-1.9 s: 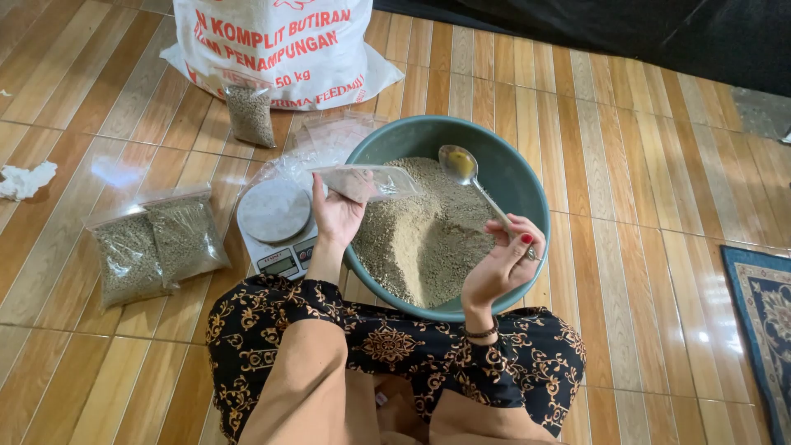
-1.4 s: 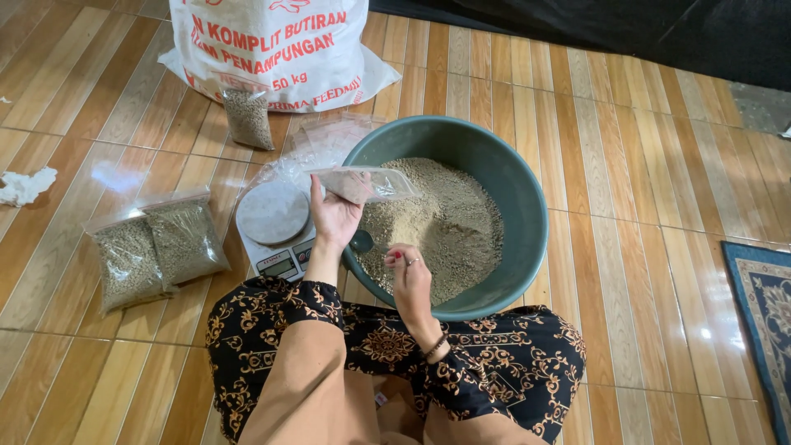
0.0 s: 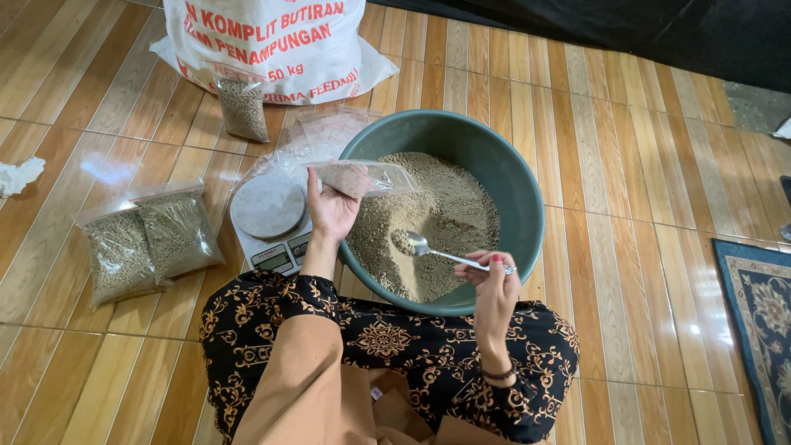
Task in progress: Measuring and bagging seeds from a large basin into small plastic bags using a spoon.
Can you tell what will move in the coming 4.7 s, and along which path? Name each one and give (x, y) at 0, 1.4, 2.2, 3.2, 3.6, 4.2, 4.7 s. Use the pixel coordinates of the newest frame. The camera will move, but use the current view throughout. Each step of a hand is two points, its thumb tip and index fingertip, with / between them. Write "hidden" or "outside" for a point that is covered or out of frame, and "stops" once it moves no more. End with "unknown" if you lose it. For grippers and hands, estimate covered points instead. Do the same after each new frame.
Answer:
metal spoon: (449, 257) (524, 181) (494, 218) (456, 258) (432, 206) (479, 212) (462, 252)
right hand: (498, 255)/(479, 258) (565, 189)/(548, 184) (507, 208)/(502, 218) (479, 226)/(470, 240) (464, 194)/(448, 203) (487, 207)/(487, 217) (473, 226)/(470, 240)

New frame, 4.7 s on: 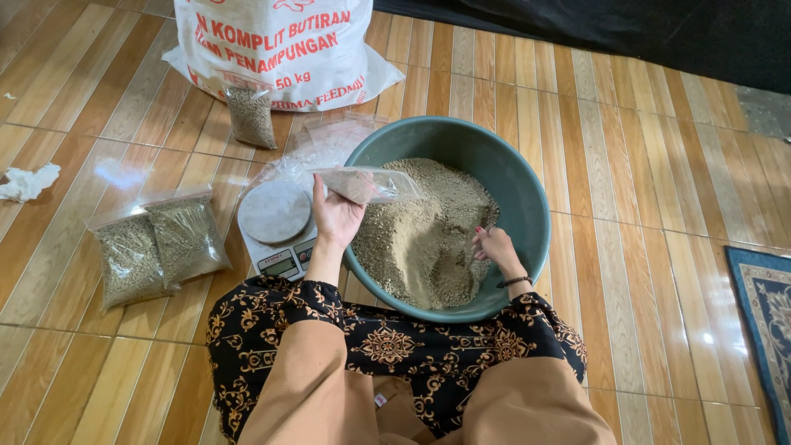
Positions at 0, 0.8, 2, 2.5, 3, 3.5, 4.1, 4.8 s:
metal spoon: (468, 255) (443, 193) (465, 264) (426, 226) (487, 205) (486, 244) (463, 262) (467, 200)
right hand: (479, 229)/(476, 243) (484, 182)/(465, 189) (478, 231)/(472, 244) (461, 192)/(447, 208) (508, 190)/(500, 197) (495, 223)/(490, 234) (479, 228)/(473, 243) (497, 185)/(484, 193)

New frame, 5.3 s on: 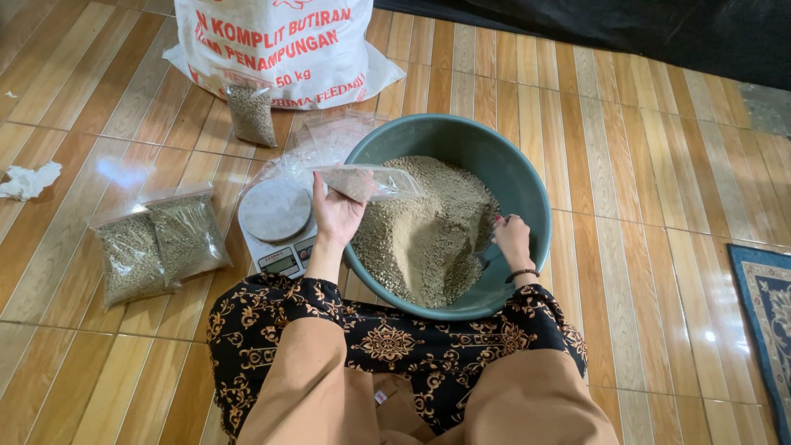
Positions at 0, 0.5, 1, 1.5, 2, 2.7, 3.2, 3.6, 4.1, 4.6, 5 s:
metal spoon: (491, 241) (473, 261) (442, 235) (412, 187) (383, 205) (373, 240) (384, 271) (397, 289) (440, 273) (478, 220) (406, 198)
right hand: (501, 221)/(496, 229) (483, 235)/(477, 246) (463, 202)/(453, 216) (432, 182)/(420, 179) (398, 199)/(383, 210) (393, 247)/(381, 244) (408, 278)/(395, 276) (418, 300)/(408, 293) (480, 274)/(461, 270) (537, 219)/(512, 216) (424, 221)/(417, 216)

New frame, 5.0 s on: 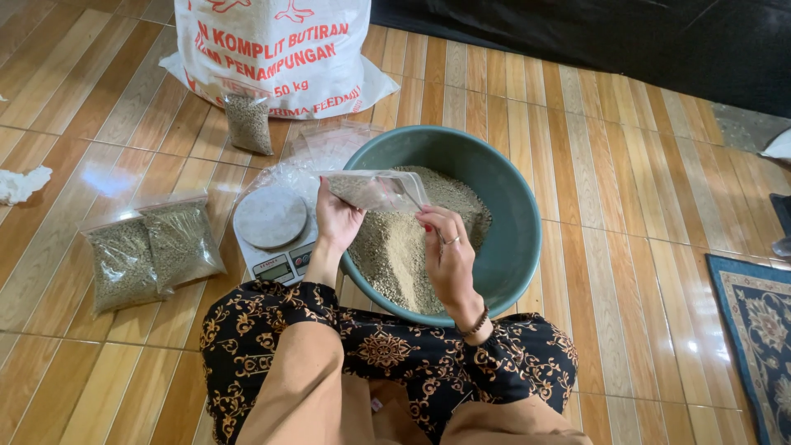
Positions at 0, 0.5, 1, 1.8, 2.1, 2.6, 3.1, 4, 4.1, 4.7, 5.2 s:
metal spoon: (410, 199) (485, 219) (375, 244) (412, 292) (426, 298) (466, 268) (444, 208) (369, 227) (368, 233) (376, 270) (412, 283)
right hand: (427, 221)/(421, 217) (512, 244)/(508, 236) (392, 252)/(383, 252) (433, 306)/(424, 304) (453, 308)/(443, 307) (513, 267)/(500, 267) (478, 209)/(465, 211) (390, 224)/(380, 229) (386, 230)/(378, 234) (396, 275)/(386, 283) (446, 286)/(434, 288)

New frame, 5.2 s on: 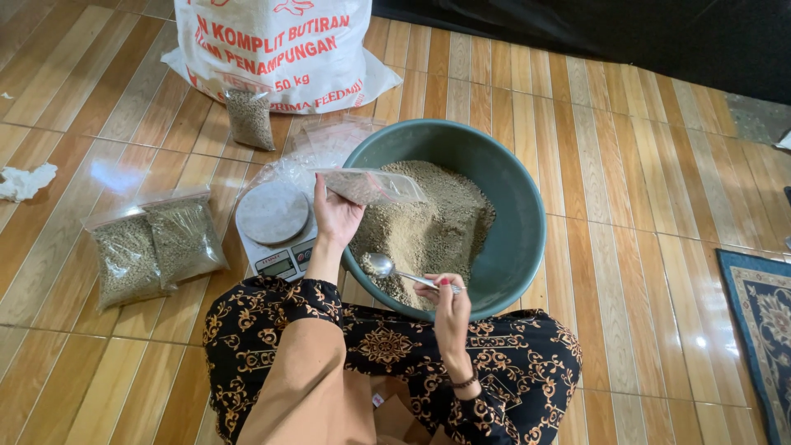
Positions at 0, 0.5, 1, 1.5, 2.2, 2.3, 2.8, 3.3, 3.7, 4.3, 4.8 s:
metal spoon: (412, 277) (485, 233) (414, 188) (429, 224) (382, 263) (387, 270) (409, 292) (431, 293) (471, 245) (412, 193) (505, 196)
right hand: (447, 279)/(434, 282) (545, 231)/(522, 243) (434, 218)/(421, 212) (457, 235)/(440, 234) (399, 269)/(389, 277) (408, 277)/(396, 285) (435, 304)/(425, 308) (469, 296)/(459, 297) (530, 244)/(509, 248) (433, 216)/(420, 212) (521, 193)/(517, 197)

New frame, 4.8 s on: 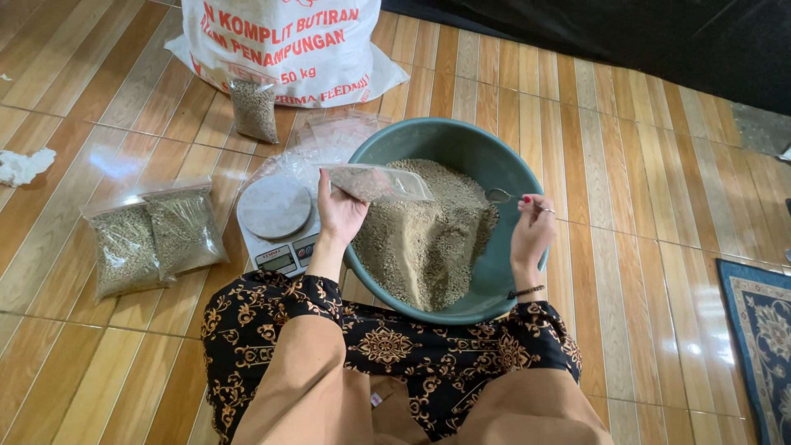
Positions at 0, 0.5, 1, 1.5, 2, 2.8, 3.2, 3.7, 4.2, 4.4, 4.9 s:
metal spoon: (513, 198) (500, 204) (487, 244) (469, 260) (448, 254) (487, 203) (480, 231) (467, 256) (456, 262) (438, 238) (487, 189)
right hand: (530, 196)/(525, 200) (516, 197)/(511, 202) (501, 212)/(499, 223) (480, 232)/(475, 241) (463, 214)/(458, 228) (498, 196)/(494, 203) (490, 208)/(491, 221) (474, 230)/(468, 242) (476, 223)/(469, 236) (471, 202)/(460, 216) (501, 186)/(493, 186)

